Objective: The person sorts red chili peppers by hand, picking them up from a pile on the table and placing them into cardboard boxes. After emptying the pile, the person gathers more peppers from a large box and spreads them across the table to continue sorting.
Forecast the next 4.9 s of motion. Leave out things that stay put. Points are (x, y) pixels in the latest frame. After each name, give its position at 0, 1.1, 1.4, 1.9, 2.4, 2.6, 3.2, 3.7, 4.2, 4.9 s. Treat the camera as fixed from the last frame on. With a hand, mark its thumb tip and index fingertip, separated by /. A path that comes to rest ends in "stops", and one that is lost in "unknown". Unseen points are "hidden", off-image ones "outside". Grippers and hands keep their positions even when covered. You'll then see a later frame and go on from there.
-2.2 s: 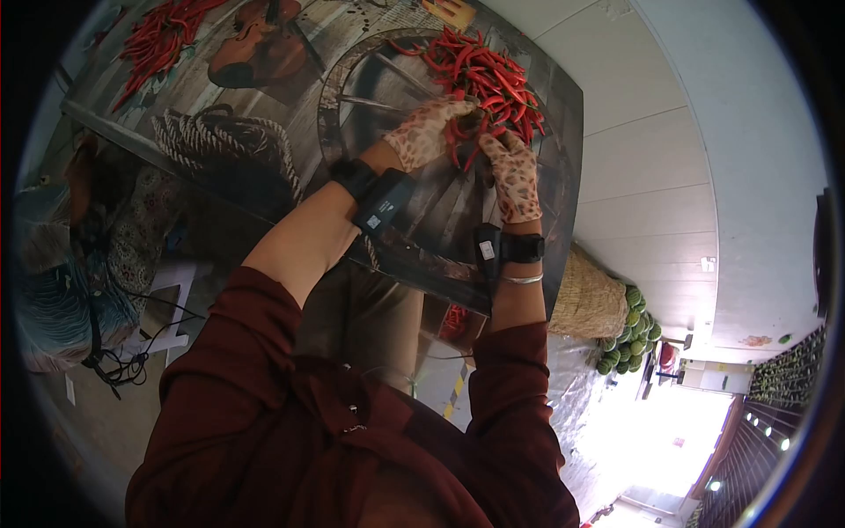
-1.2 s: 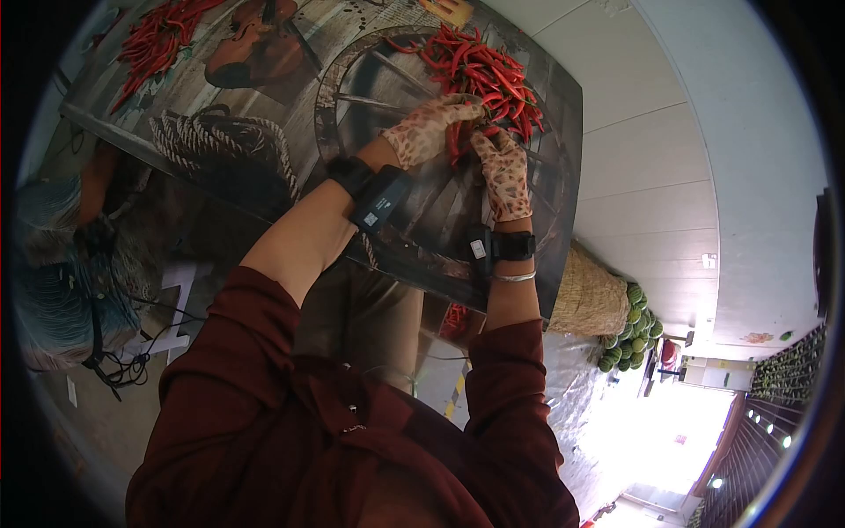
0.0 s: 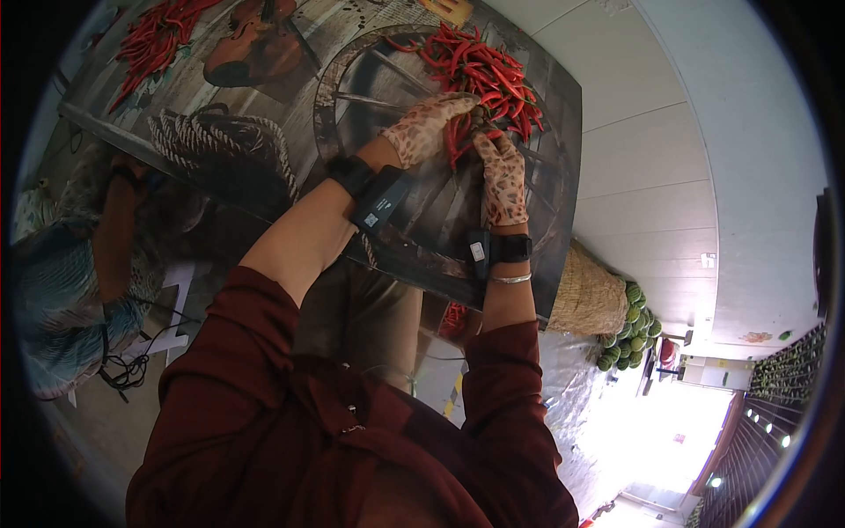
small red chili pepper: (494, 135) (499, 137) (501, 137) (502, 138) (502, 139) (503, 139) (502, 140) (503, 141) stops
left hand: (458, 113)/(471, 102) (454, 123)/(471, 100) (458, 124)/(477, 103) (458, 135)/(477, 100) (458, 116)/(478, 103) (457, 114)/(474, 101) (462, 115)/(473, 104) (465, 115)/(477, 101) (454, 122)/(468, 101) (465, 112)/(478, 101)
right hand: (478, 138)/(475, 130) (484, 138)/(479, 132) (486, 138)/(480, 134) (487, 140)/(482, 137) (487, 139)/(484, 136) (487, 140)/(484, 137) (489, 140)/(484, 135) (488, 144)/(485, 135) (490, 143)/(484, 135) (495, 143)/(488, 137)

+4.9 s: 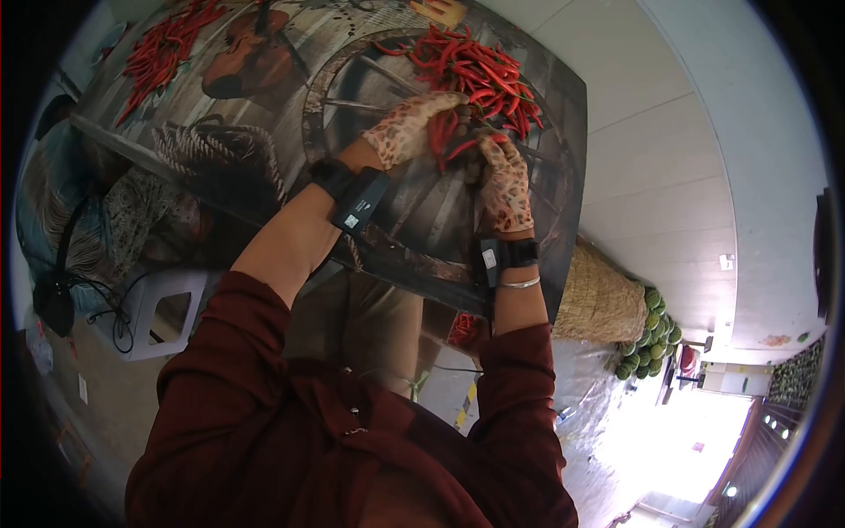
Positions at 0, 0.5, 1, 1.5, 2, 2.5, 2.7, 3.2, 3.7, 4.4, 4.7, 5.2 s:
left hand: (450, 109)/(465, 98) (449, 92)/(466, 96) (447, 101)/(458, 94) (443, 93)/(457, 93) (441, 92)/(455, 93) (449, 111)/(464, 100) (452, 110)/(463, 100) (447, 100)/(453, 96) (446, 110)/(454, 97) (447, 97)/(455, 96) (447, 99)/(455, 95) (449, 104)/(456, 95)
right hand: (484, 140)/(477, 134) (500, 122)/(492, 110) (469, 126)/(468, 119) (436, 160)/(457, 148) (474, 167)/(475, 169) (446, 125)/(447, 118) (457, 120)/(457, 113) (471, 108)/(507, 75) (478, 125)/(500, 110) (525, 125)/(521, 131) (489, 119)/(507, 115) (473, 127)/(497, 123)

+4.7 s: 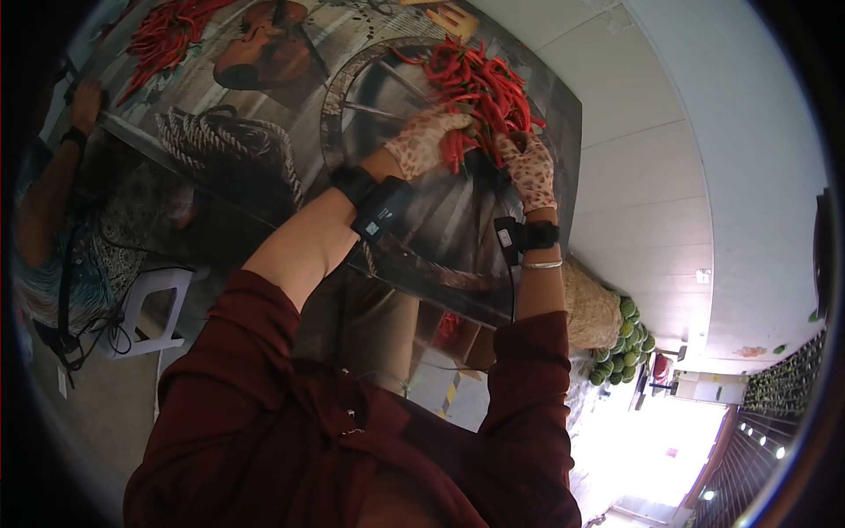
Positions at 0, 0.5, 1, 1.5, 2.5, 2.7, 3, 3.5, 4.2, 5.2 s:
bunch of red chili peppers: (456, 147) (456, 147) (456, 146) (461, 142) (520, 164) (543, 188) (573, 279) (537, 365) hidden hidden
left hand: (466, 116)/(472, 112) (467, 121)/(473, 113) (462, 119)/(470, 113) (456, 142)/(472, 112) (464, 98)/(485, 114) (463, 100)/(482, 115) (459, 100)/(478, 114) (475, 108)/(489, 122) (459, 99)/(477, 111) (469, 108)/(483, 118)
right hand: (499, 137)/(514, 134) (482, 143)/(503, 140) (504, 154)/(502, 159) (460, 144)/(472, 135) (503, 163)/(503, 159) (523, 195)/(524, 193) (556, 278)/(558, 275) (528, 361)/(528, 360) (484, 339)/(491, 339) (570, 170)/(553, 184)

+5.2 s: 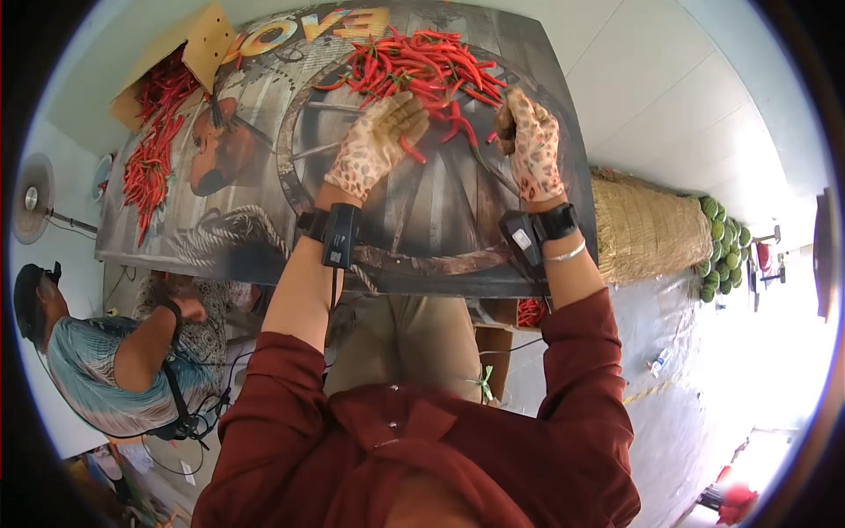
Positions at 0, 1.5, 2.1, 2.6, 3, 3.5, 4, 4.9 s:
bunch of red chili peppers: hidden hidden hidden (434, 110) (428, 116) (498, 127) (453, 114) (486, 132)
left hand: (384, 98)/(409, 97) (422, 122)/(430, 109) (387, 170)/(415, 153) (436, 112)/(438, 92) (432, 126)/(425, 101) (503, 137)/(498, 116) (463, 119)/(441, 98) (499, 144)/(480, 126)
right hand: (511, 93)/(505, 119) (526, 96)/(516, 111) (527, 98)/(515, 115) (522, 96)/(508, 110) (535, 95)/(519, 104) (546, 96)/(532, 97) (534, 95)/(520, 99) (530, 96)/(517, 101)

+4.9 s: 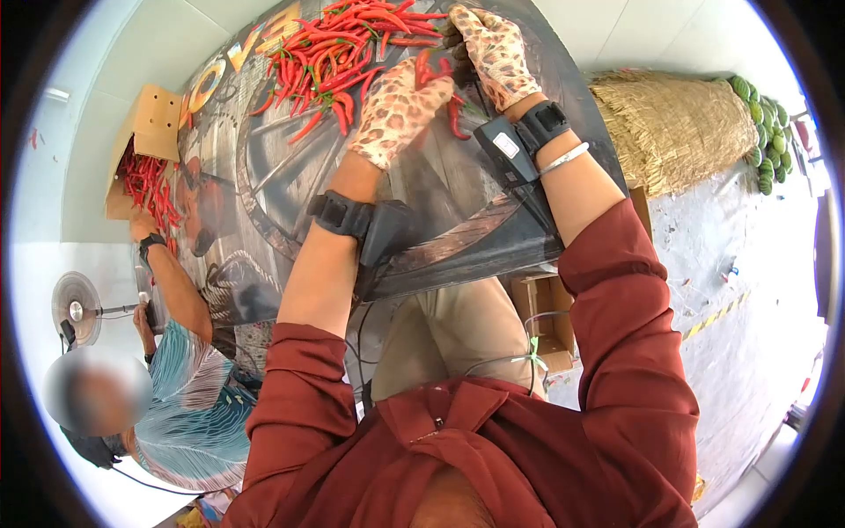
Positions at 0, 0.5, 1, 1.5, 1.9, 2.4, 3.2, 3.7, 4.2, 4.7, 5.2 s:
bunch of red chili peppers: (428, 77) (397, 79) (448, 103) (374, 115) (339, 111) (376, 101) (403, 115) (421, 124) (427, 132) (375, 94) (393, 68)
curved red chili with long green stem: hidden hidden hidden hidden hidden hidden hidden hidden (414, 196) (385, 166) (385, 166)
left hand: (447, 83)/(422, 73) (420, 94)/(414, 88) (470, 116)/(440, 85) (386, 116)/(377, 97) (345, 94)/(310, 85) (389, 113)/(372, 88) (413, 123)/(405, 97) (428, 142)/(422, 106) (433, 156)/(425, 115) (368, 106)/(375, 73) (383, 80)/(407, 45)

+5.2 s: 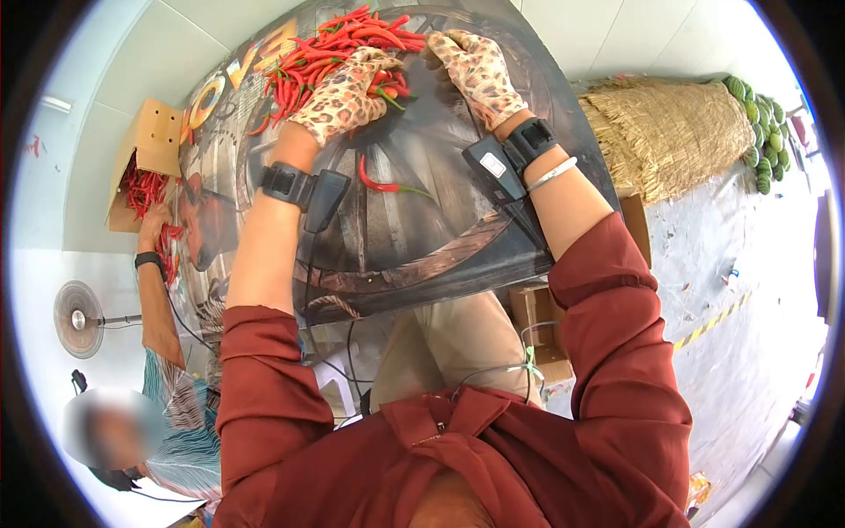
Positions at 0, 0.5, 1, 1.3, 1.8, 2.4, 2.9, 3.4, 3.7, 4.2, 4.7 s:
bunch of red chili peppers: (385, 87) (385, 86) (363, 68) (414, 67) (414, 71) (438, 84) (444, 77) (443, 77) (445, 76) (442, 76) (436, 83)
small curved red chili pepper: hidden hidden hidden hidden hidden hidden (427, 161) (427, 161) (427, 161) (417, 156) (355, 148)
left hand: (376, 100)/(398, 64) (388, 98)/(382, 66) (374, 64)/(370, 53) (427, 61)/(408, 39) (413, 68)/(399, 46) (415, 77)/(397, 43) (331, 209)/(333, 184) (397, 116)/(369, 90) (396, 133)/(374, 119) (427, 160)/(401, 125) (348, 105)/(350, 97)
right hand: (432, 40)/(428, 52) (433, 40)/(428, 53) (423, 38)/(404, 36) (418, 46)/(391, 43) (401, 77)/(390, 53) (421, 61)/(412, 49) (434, 54)/(421, 47) (423, 73)/(420, 52) (436, 40)/(422, 49) (435, 43)/(420, 52) (426, 47)/(408, 55)

